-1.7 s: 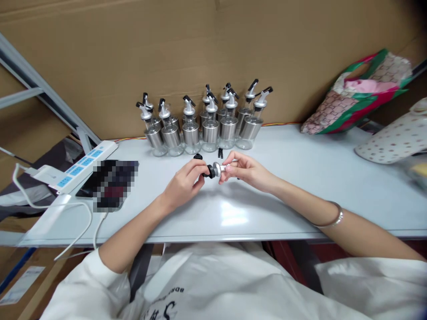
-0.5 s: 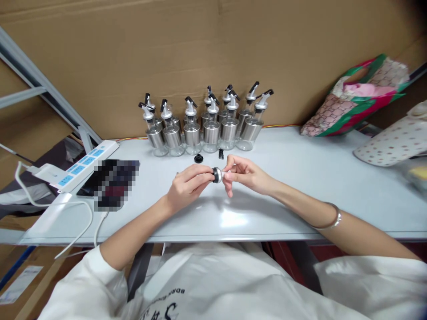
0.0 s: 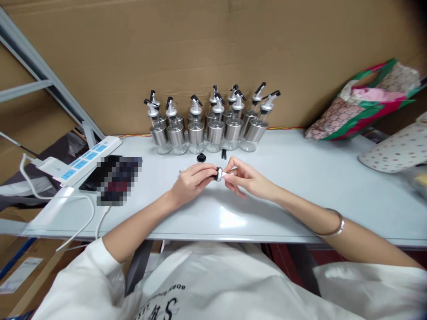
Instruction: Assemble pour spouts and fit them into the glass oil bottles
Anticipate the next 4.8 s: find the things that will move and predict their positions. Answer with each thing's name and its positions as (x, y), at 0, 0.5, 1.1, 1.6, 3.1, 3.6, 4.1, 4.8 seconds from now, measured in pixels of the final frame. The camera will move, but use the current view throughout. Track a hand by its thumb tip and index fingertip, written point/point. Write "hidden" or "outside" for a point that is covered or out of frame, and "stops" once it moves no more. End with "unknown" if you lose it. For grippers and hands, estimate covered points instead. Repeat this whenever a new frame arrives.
black rubber stopper: (216, 174) (215, 173) (217, 174) (218, 174) (225, 167) (226, 169) (227, 172) (220, 173)
left hand: (212, 177)/(218, 176) (215, 179)/(217, 173) (217, 180)/(217, 168) (215, 178)/(215, 167) (212, 171)/(214, 170) (214, 172)/(213, 171) (216, 174)/(214, 175) (217, 178)/(218, 167)
right hand: (223, 175)/(229, 175) (223, 172)/(225, 174) (222, 182)/(218, 176) (223, 183)/(217, 170) (231, 165)/(223, 163) (226, 172)/(225, 167) (226, 174)/(225, 171) (222, 178)/(221, 172)

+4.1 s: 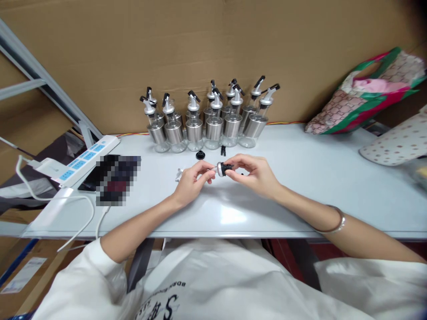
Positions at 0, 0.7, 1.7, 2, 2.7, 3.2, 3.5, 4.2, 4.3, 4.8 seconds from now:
silver pour spout: (219, 169) (216, 168) (218, 170) (218, 172) (216, 171) (216, 178) (218, 182) (218, 168) stops
black rubber stopper: (226, 169) (219, 170) (219, 175) (218, 178) (216, 177) (216, 184) (218, 187) (218, 175) stops
left hand: (215, 172)/(214, 172) (217, 175)/(217, 164) (218, 181)/(215, 172) (216, 185)/(212, 169) (214, 184)/(212, 164) (214, 192)/(217, 173) (215, 194)/(215, 184) (216, 182)/(213, 171) (216, 182)/(215, 171) (217, 182)/(220, 169)
right hand: (225, 171)/(225, 169) (222, 175)/(220, 169) (224, 180)/(218, 172) (224, 182)/(218, 175) (223, 182)/(210, 171) (223, 189)/(217, 183) (226, 190)/(225, 189) (222, 182)/(222, 175) (221, 181)/(223, 175) (222, 178)/(225, 174)

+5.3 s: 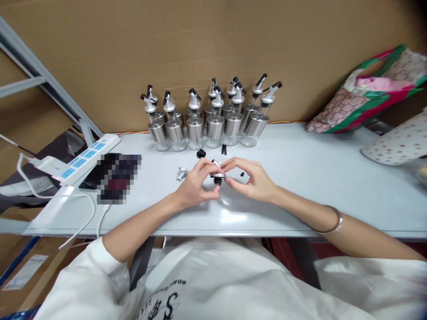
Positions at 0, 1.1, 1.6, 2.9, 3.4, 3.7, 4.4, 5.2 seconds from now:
black spout lever: (225, 150) (243, 155) (244, 157) (224, 163) (223, 160) stops
left hand: (215, 185)/(222, 174) (212, 186)/(220, 185) (212, 186)/(221, 184) (225, 188)/(234, 176) (225, 187)/(232, 173) (223, 184)/(228, 170) (222, 186)/(229, 171) (223, 184)/(224, 174)
right hand: (226, 178)/(223, 176) (247, 158)/(243, 154) (250, 158)/(248, 158) (229, 165)/(230, 169) stops

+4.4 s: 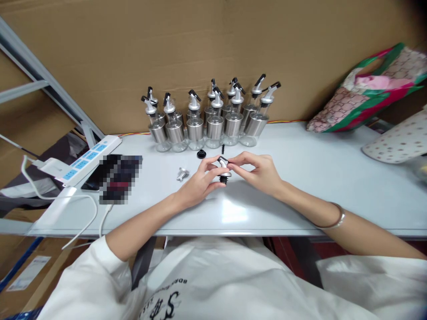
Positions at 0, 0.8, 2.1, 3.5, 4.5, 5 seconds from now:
black spout lever: (223, 160) (226, 158) (226, 159) (218, 162) (219, 163) (218, 168)
left hand: (222, 185)/(229, 171) (223, 184)/(225, 174) (224, 184)/(227, 172) (222, 185)/(220, 177) (222, 181)/(215, 168) (219, 173)/(217, 173)
right hand: (229, 165)/(228, 165) (232, 165)/(230, 166) (229, 164)/(231, 163) (223, 179)/(218, 168) (223, 185)/(215, 172) (228, 178)/(220, 174)

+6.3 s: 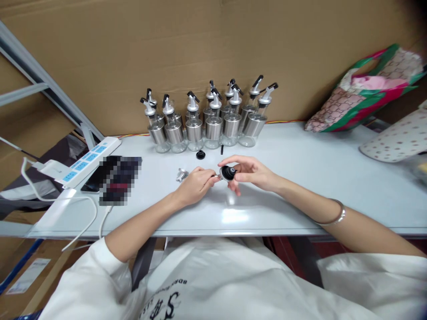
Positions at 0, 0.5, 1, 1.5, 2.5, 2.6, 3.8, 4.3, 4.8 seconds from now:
silver pour spout: (222, 174) (223, 172) (229, 177) (232, 170) (248, 147) (252, 146) hidden (246, 142) (247, 142)
black rubber stopper: (228, 172) (229, 167) (236, 177) (244, 171) hidden hidden hidden (239, 154) (240, 153)
black spout lever: hidden (223, 180) (218, 176) (222, 168) (242, 140) (250, 138) hidden (253, 124) (257, 125)
glass oil bottle with steel sleeve: hidden hidden hidden hidden (180, 71) (170, 38) (221, 191) (230, 182) (229, 181)
left hand: (218, 177)/(212, 187) (218, 175)/(212, 188) (219, 180)/(213, 188) (212, 160)/(205, 166) (178, 48)/(174, 43) outside (225, 193)/(220, 176) (237, 177)/(236, 170) (227, 128)/(237, 166)
right hand: (235, 176)/(219, 167) (231, 172)/(225, 169) (228, 168)/(235, 174) (225, 177)/(244, 171) (240, 146)/(250, 147) (246, 143)/(257, 147) unknown

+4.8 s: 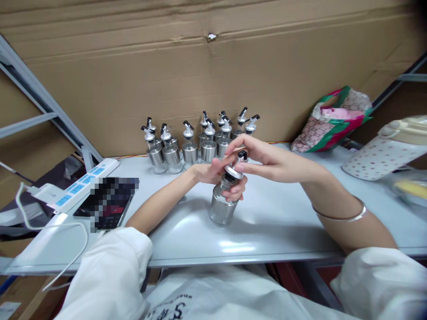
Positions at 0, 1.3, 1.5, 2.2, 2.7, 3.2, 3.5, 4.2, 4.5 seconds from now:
silver pour spout: (235, 170) (232, 180) (232, 180) (205, 134) (195, 127) (188, 122) stops
black spout lever: (242, 156) (231, 168) (232, 168) (201, 125) (193, 120) (187, 116) stops
glass oil bottle with steel sleeve: (223, 204) (223, 205) (224, 206) (204, 158) hidden hidden hidden hidden hidden
silver pour spout: (178, 197) (178, 197) (178, 197) (178, 197) (178, 197) (178, 197) (178, 197) (177, 201) (199, 201)
left hand: (217, 157)/(230, 189) (232, 182)/(242, 189) (232, 181)/(241, 190) (212, 145)/(205, 146) (195, 133)/(195, 134) (194, 139)/(195, 132) (189, 140)/(194, 131) (188, 136)/(197, 134) (209, 158)/(218, 156)
right hand: (234, 168)/(224, 159) (233, 177)/(236, 181) (233, 180)/(240, 182) (252, 130)/(248, 130) (257, 130)/(248, 134) (263, 135)/(254, 138) (235, 157)/(231, 161) (190, 200)/(176, 201) (211, 200)/(199, 200)

